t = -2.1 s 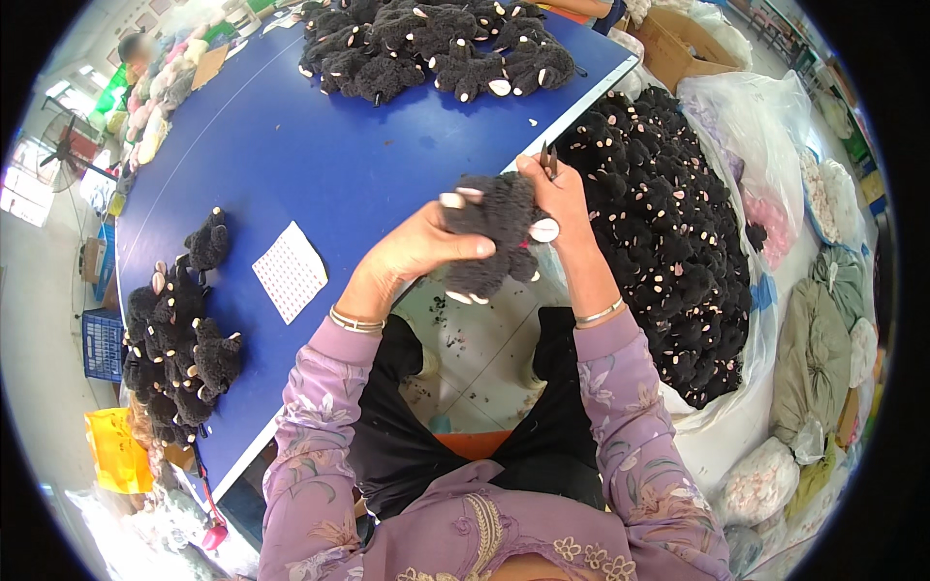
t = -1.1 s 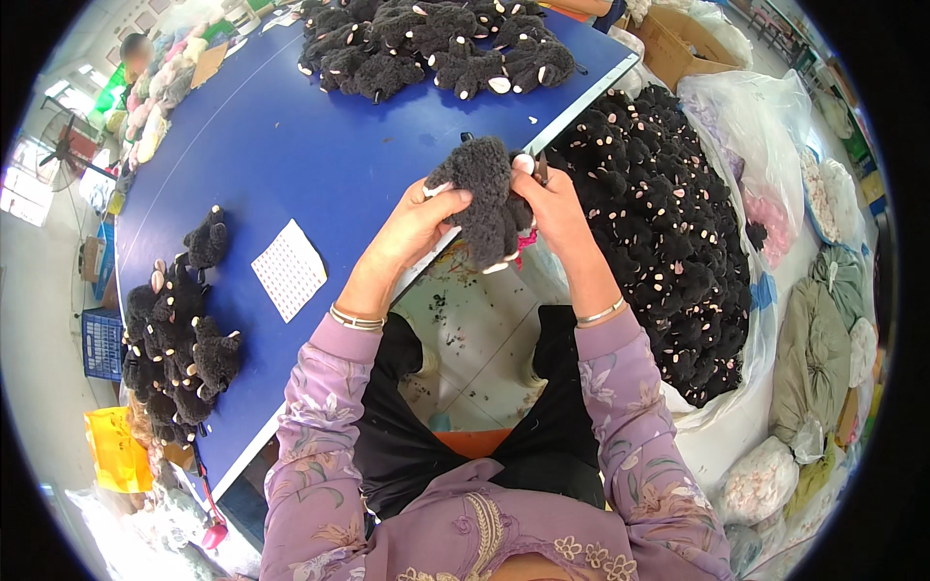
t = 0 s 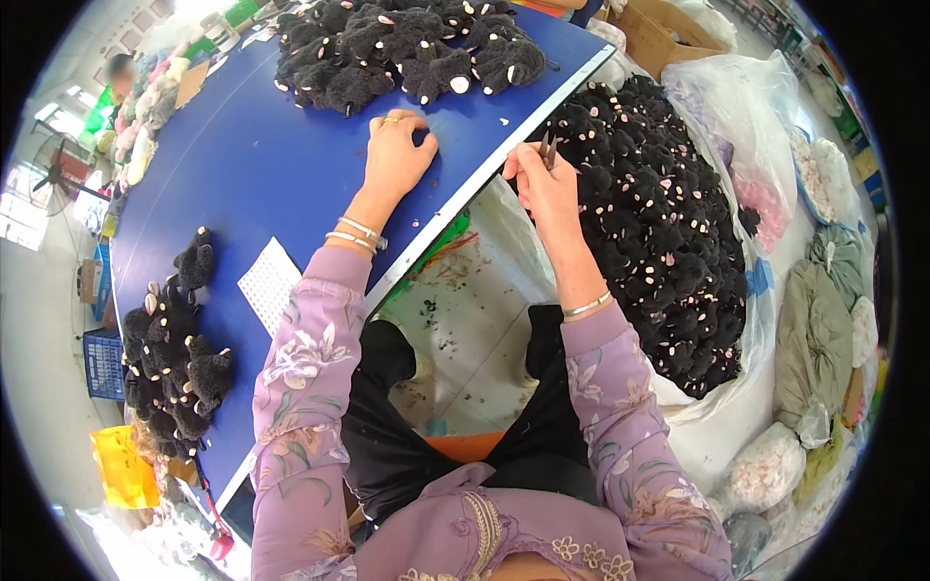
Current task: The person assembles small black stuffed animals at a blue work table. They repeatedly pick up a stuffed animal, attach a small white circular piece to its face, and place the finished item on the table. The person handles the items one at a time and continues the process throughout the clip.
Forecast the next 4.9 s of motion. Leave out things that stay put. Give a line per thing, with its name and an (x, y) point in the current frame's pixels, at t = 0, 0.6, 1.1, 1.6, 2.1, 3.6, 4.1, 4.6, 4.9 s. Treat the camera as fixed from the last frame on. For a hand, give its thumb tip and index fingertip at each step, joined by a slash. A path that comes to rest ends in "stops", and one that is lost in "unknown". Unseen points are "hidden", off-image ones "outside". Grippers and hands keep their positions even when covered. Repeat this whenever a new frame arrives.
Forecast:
black plush lamb: (433, 74) (455, 91) (423, 210) (413, 210) (393, 195) (420, 190) (410, 184) (413, 191) (399, 201)
thread snips with pink ribbon: (548, 154) (540, 153) (505, 177) (501, 187) (451, 224) (511, 180) (495, 191) (492, 197) (483, 237)
left hand: (429, 143)/(423, 121) (441, 102)/(440, 95) (398, 198)/(422, 194) (398, 179)/(414, 179) (387, 172)/(394, 174) (420, 188)/(434, 179) (412, 186)/(422, 183) (413, 196)/(415, 194) (397, 197)/(399, 197)
right hand: (524, 148)/(512, 161) (522, 146)/(504, 162) (475, 183)/(469, 187) (463, 188)/(468, 191) (414, 250)/(424, 243) (473, 184)/(464, 180) (457, 199)/(470, 187) (471, 207)/(479, 193) (472, 237)/(476, 225)

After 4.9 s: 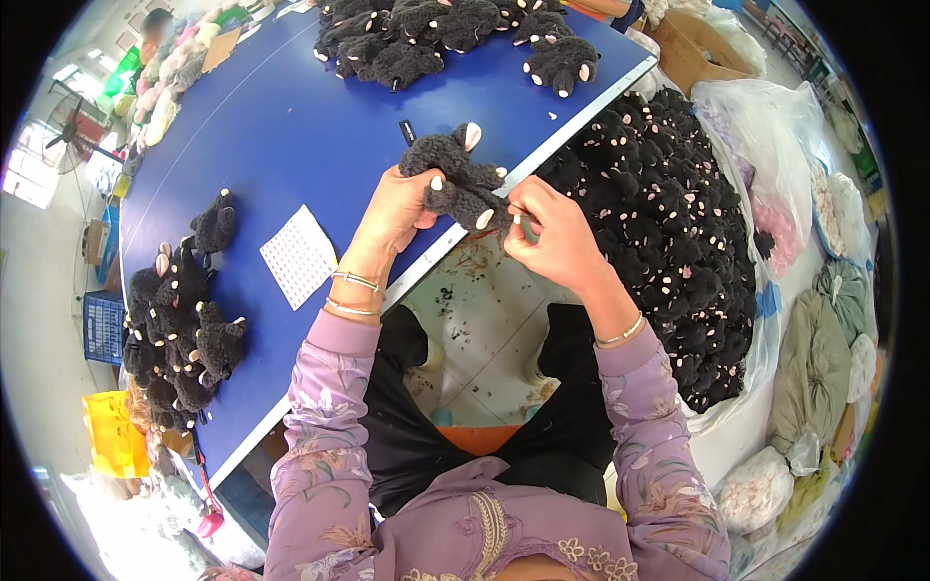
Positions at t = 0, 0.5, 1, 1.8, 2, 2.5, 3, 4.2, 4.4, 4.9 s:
black plush lamb: (455, 176) (458, 160) (462, 169) (497, 155) (492, 162) (520, 186) (528, 174) (490, 207) (492, 235) (378, 262)
thread snips with pink ribbon: (526, 224) (533, 202) (527, 220) (553, 178) (560, 175) (574, 167) (584, 167) (546, 167) (525, 185) (481, 220)
left hand: (442, 175)/(444, 175) (451, 169)/(455, 163) (456, 170)/(458, 158) (477, 164)/(478, 155) (475, 175)/(468, 166) (483, 203)/(477, 200) (511, 212)/(496, 162) (313, 225)/(323, 218) (292, 269)/(295, 256) (357, 288)/(341, 259)
right hand: (515, 223)/(521, 211) (504, 201)/(512, 195) (503, 223)/(512, 218) (519, 185)/(520, 179) (531, 174)/(530, 177) (552, 162)/(541, 166) (559, 162)/(545, 169) (525, 164)/(518, 174) (503, 190)/(495, 197) (461, 234)/(465, 245)

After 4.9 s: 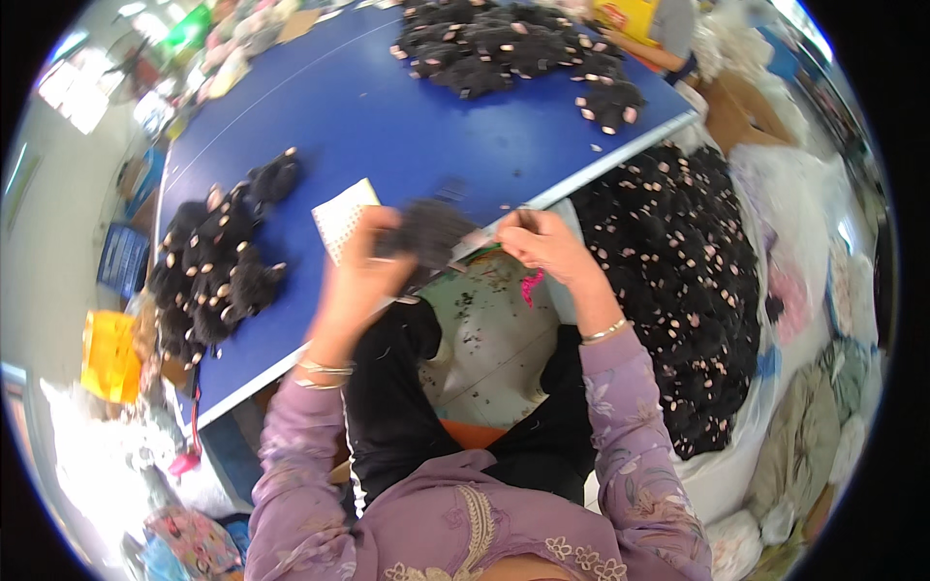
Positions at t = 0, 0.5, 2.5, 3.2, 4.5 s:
black plush lamb: (427, 238) (271, 207) stops
black plush lamb: (610, 103) (610, 103) (538, 194) (536, 201) (543, 208)
thread snips with pink ribbon: (523, 224) (563, 197) (588, 183) (585, 186) (593, 186)
left hand: (404, 257)/(396, 227) (427, 149)/(421, 123) (527, 189)/(538, 176) (529, 181)/(543, 176) (529, 200)/(545, 175)
right hand: (505, 231)/(504, 242) (554, 186)/(531, 202) (561, 181)/(551, 173) (560, 182)/(550, 176) (567, 174)/(552, 174)

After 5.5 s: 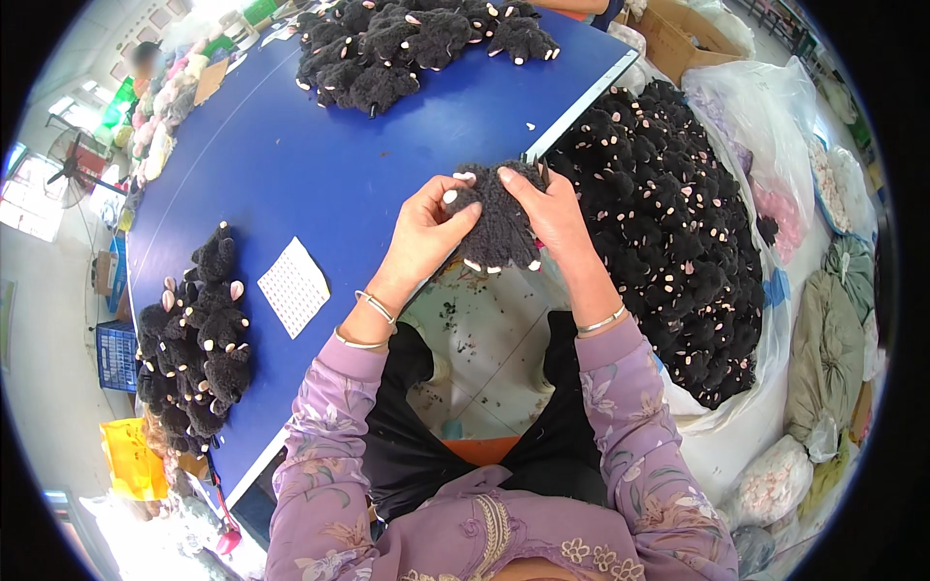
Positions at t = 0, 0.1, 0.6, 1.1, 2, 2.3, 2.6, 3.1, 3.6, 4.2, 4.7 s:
black plush lamb: (496, 216) (488, 201) (470, 165) (485, 181) (465, 191) (454, 187) (442, 181) (448, 183) (456, 192) stops
thread snips with pink ribbon: (543, 174) (555, 165) (535, 174) (557, 184) (527, 204) (555, 187) (516, 242) (522, 202) (506, 197) (508, 202) (511, 234)
left hand: (476, 206)/(473, 192) (454, 195)/(452, 187) (453, 184)/(447, 183) (447, 191)/(432, 191) (466, 210)/(460, 181) (456, 203)/(449, 176) (438, 194)/(431, 171) (440, 191)/(437, 174) (451, 200)/(451, 178) (458, 209)/(459, 180) (452, 203)/(453, 179)
right hand: (506, 172)/(499, 174) (528, 154)/(520, 172) (495, 173)/(503, 161) (518, 184)/(508, 181) (494, 195)/(500, 179) (513, 194)/(511, 203) (488, 258)/(491, 272) (501, 194)/(502, 192) (488, 202)/(504, 206) (487, 207)/(500, 209) (478, 256)/(484, 256)

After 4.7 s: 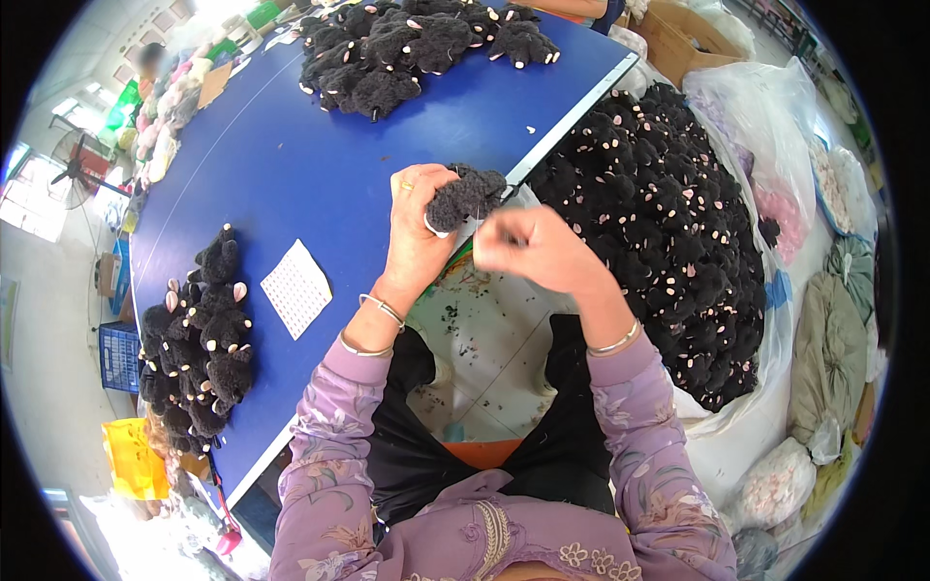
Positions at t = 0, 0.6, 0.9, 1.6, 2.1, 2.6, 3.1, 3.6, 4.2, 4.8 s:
black plush lamb: (464, 198) (464, 196) (466, 201) (453, 193) (463, 198) (368, 175) (467, 216) (462, 220) (463, 163) (466, 165)
thread snips with pink ribbon: (511, 237) (534, 203) (533, 188) (549, 187) (549, 190) (630, 174) (527, 188) (519, 183) (516, 178) (539, 170)
left hand: (453, 207)/(455, 182) (458, 207)/(454, 181) (456, 207)/(460, 184) (446, 201)/(444, 179) (458, 206)/(458, 182) (365, 185)/(363, 171) (453, 183)/(457, 178) (425, 169)/(448, 177) (468, 189)/(470, 173) (459, 187)/(461, 199)
right hand: (479, 258)/(485, 258) (491, 206)/(503, 196) (505, 194)/(503, 208) (518, 196)/(506, 204) (519, 191)/(504, 200) (601, 177)/(589, 194) (496, 193)/(496, 180) (493, 193)/(484, 188) (484, 184)/(481, 179) (514, 170)/(511, 176)

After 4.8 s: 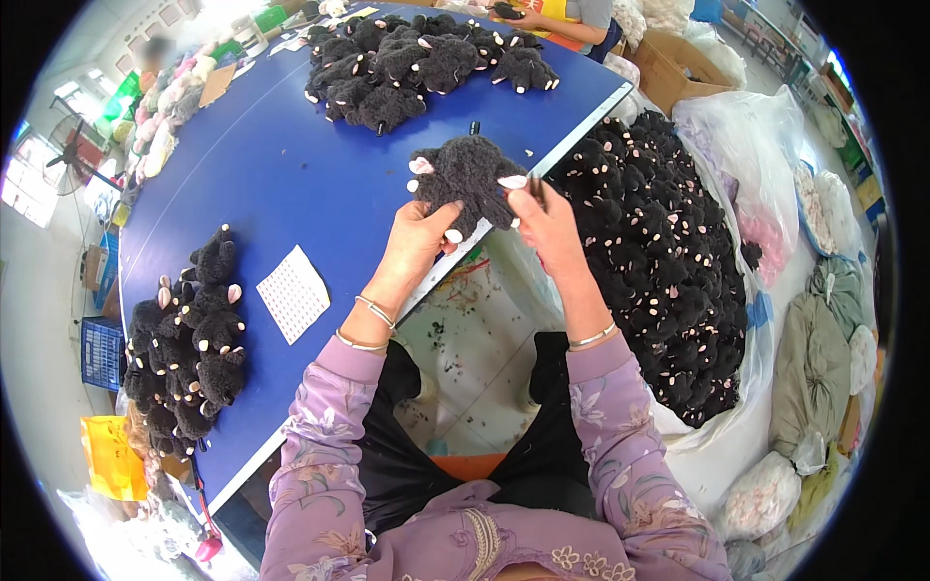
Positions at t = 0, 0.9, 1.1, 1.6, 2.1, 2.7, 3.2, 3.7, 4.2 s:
black plush lamb: (468, 183) (507, 202) (517, 213) (477, 222) (455, 213) (457, 214) (457, 214) (465, 220) (467, 223)
thread snips with pink ribbon: (536, 192) (576, 179) (582, 182) (528, 201) (515, 216) (496, 231) (496, 233) (514, 212) (507, 215)
left hand: (460, 204)/(461, 215) (464, 208)/(459, 204) (476, 233)/(474, 222) (462, 201)/(459, 198) (439, 187)/(448, 181) (437, 186)/(443, 182) (438, 186)/(445, 180) (449, 191)/(454, 190) (455, 197)/(455, 197)
right hand: (514, 191)/(509, 196) (549, 176)/(543, 176) (554, 177)/(549, 179) (494, 212)/(495, 204) (477, 237)/(495, 229) (477, 242)/(482, 223) (475, 238)/(484, 225) (495, 223)/(483, 220) (480, 225)/(483, 225)

